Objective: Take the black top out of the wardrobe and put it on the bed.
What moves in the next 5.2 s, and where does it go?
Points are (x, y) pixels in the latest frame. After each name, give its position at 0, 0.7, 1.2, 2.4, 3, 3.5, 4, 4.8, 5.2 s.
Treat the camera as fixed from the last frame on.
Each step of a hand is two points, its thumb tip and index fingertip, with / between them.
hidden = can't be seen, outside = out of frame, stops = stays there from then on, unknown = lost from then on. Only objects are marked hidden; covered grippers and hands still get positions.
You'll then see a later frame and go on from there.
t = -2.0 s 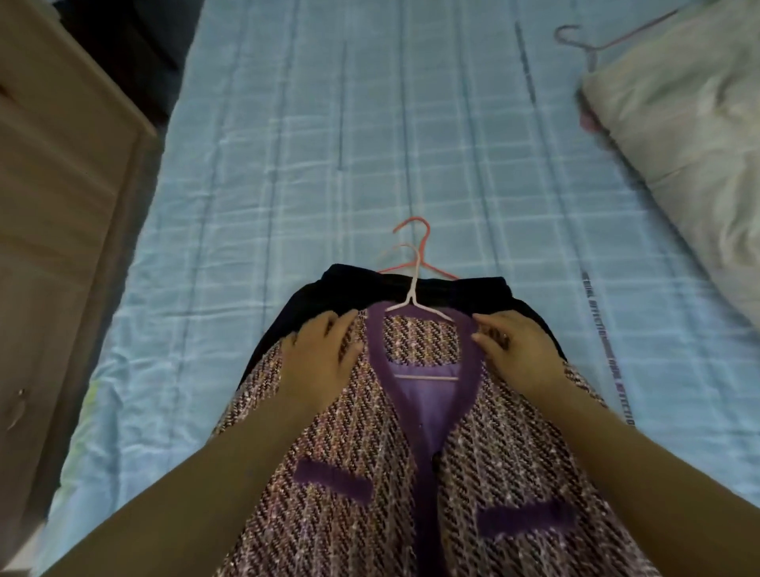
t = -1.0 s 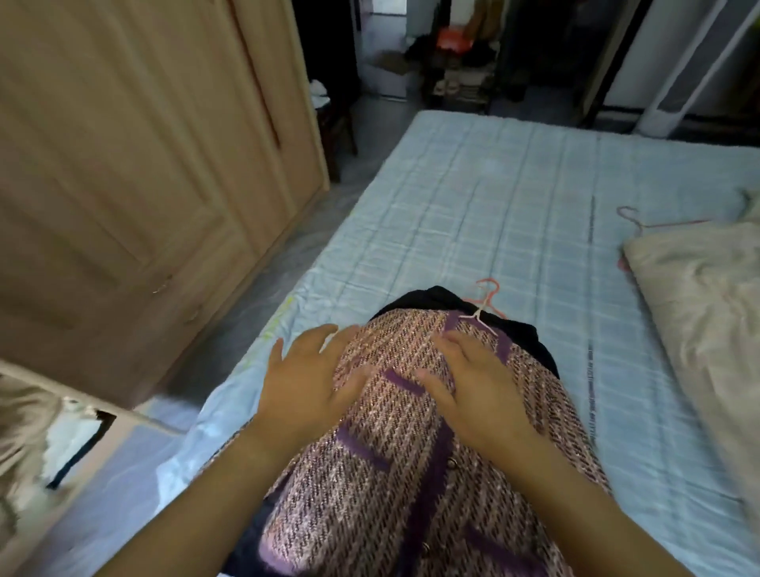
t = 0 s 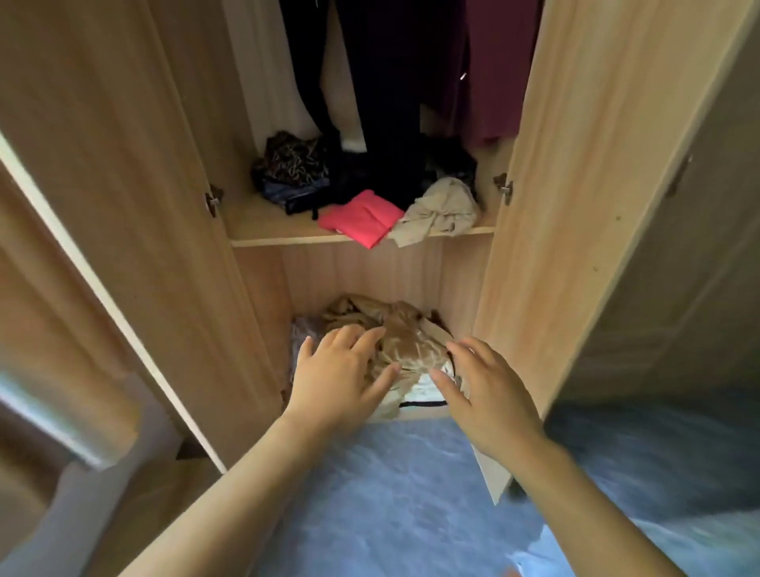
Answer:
black drawstring trousers on purple hanger: (374, 83) (374, 83) (374, 83) outside outside outside outside (372, 110) (378, 198)
left hand: (399, 364)/(385, 328) (351, 68)/(332, 51) outside outside outside outside outside (319, 1)/(320, 9) (337, 100)/(339, 105)
right hand: (434, 369)/(444, 345) (368, 66)/(370, 48) outside outside outside outside outside (406, 2)/outside (418, 104)/(415, 99)

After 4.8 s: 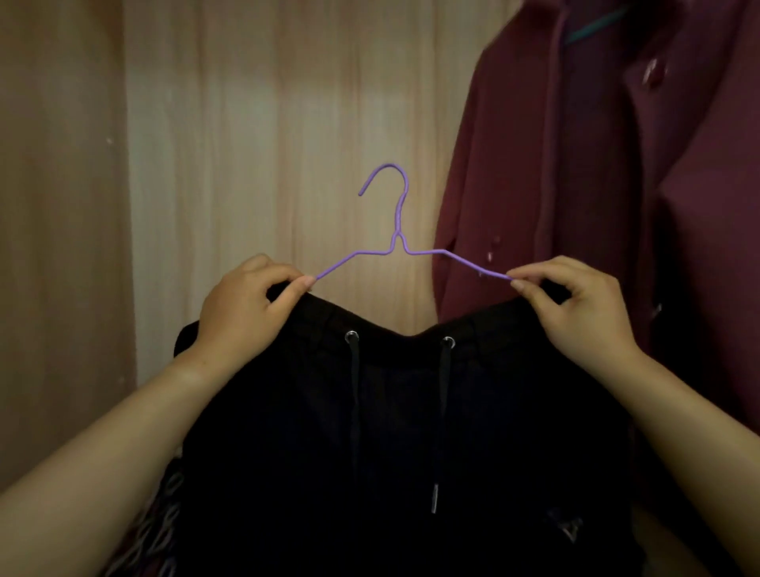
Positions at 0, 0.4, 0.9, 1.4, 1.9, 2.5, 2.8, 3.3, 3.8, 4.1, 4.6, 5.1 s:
black drawstring trousers on purple hanger: (404, 446) outside outside hidden hidden hidden hidden hidden hidden hidden hidden hidden
left hand: (310, 275)/(311, 286) (338, 506)/(340, 500) outside unknown
right hand: (514, 283)/(507, 274) (577, 514)/(568, 503) unknown

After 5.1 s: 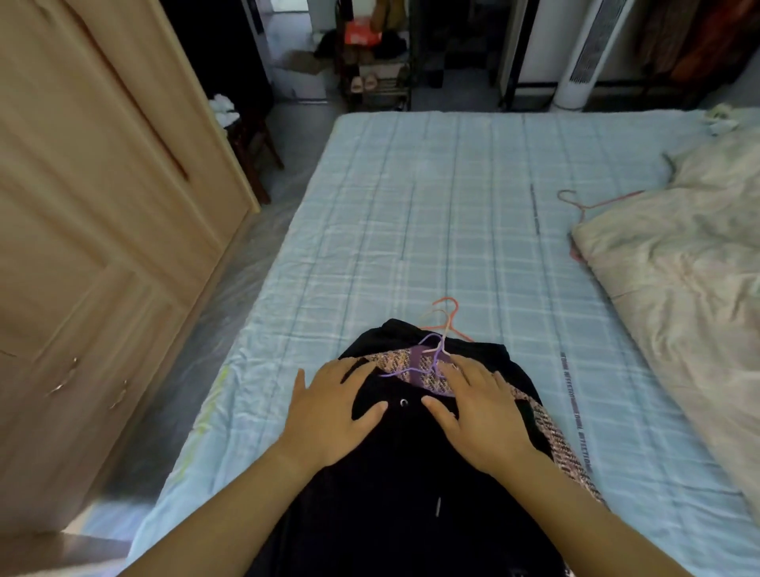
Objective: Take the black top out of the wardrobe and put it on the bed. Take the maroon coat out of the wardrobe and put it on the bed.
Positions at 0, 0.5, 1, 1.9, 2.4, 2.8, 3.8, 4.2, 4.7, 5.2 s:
left hand: (384, 404)/(373, 356) outside unknown
right hand: (427, 395)/(437, 361) outside/(67, 508) unknown

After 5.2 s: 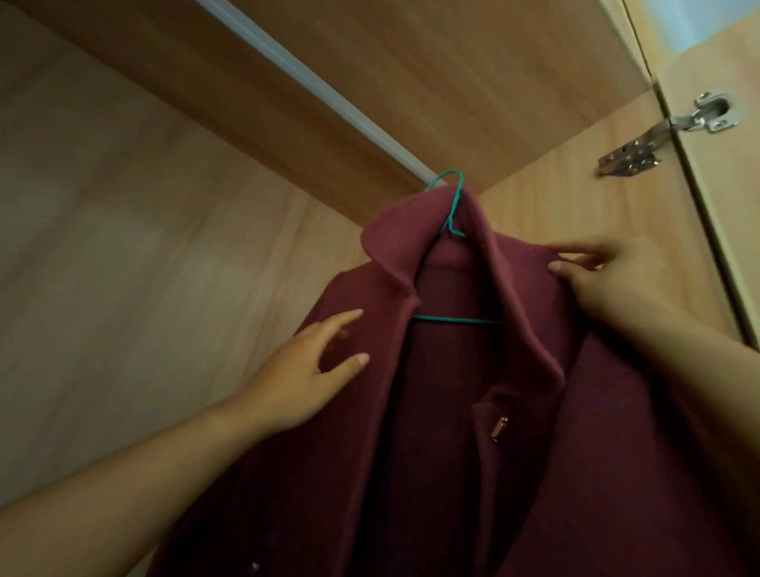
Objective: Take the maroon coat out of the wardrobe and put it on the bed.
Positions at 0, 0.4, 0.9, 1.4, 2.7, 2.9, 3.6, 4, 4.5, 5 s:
maroon coat on teal hanger: (451, 416) outside outside hidden hidden hidden hidden hidden hidden hidden
left hand: (371, 355)/(368, 304) (270, 353)/(284, 320) (334, 432)/(359, 357) unknown
right hand: (548, 260)/(539, 248) (601, 371)/(591, 341) unknown

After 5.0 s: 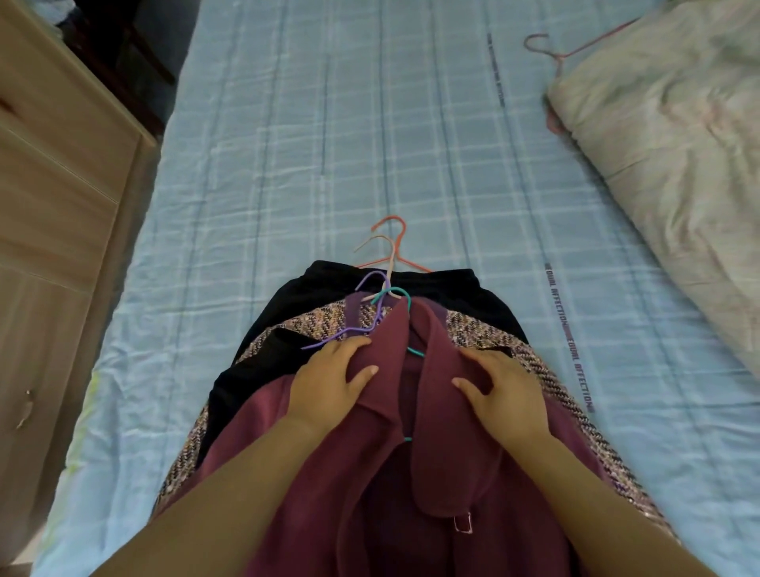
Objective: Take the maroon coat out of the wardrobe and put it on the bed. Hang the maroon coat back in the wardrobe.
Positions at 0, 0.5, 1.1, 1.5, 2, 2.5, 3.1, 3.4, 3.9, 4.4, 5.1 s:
maroon coat on teal hanger: (404, 470) (399, 485) outside hidden hidden hidden hidden hidden hidden hidden hidden
left hand: (375, 367)/(367, 341) (332, 387)/(320, 376) outside/(225, 544) unknown
right hand: (455, 381)/(461, 353) (470, 391)/(461, 374) (563, 573)/(564, 544) unknown

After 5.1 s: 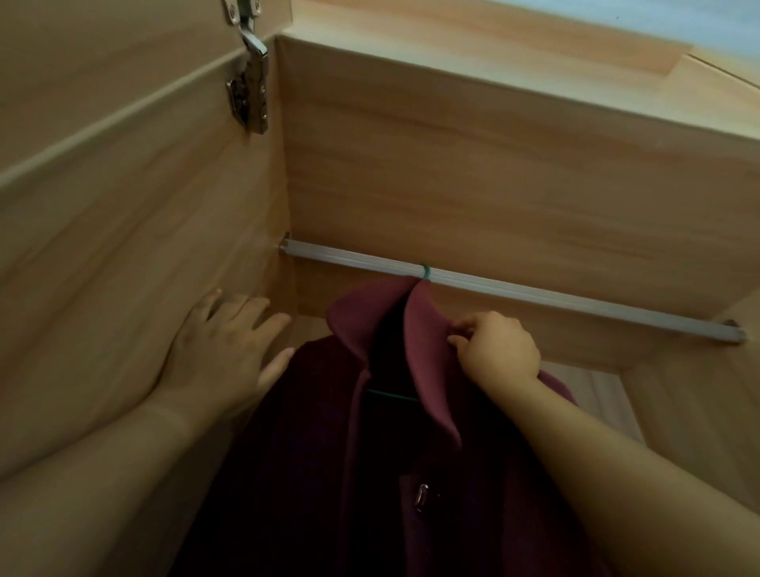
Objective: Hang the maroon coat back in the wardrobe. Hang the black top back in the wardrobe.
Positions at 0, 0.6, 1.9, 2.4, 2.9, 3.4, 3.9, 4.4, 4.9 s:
maroon coat on teal hanger: (392, 458) outside hidden hidden hidden hidden hidden hidden hidden
left hand: (285, 353)/(268, 336) (281, 386)/(266, 360) unknown
right hand: (453, 331)/(451, 322) (548, 418)/(574, 373) unknown

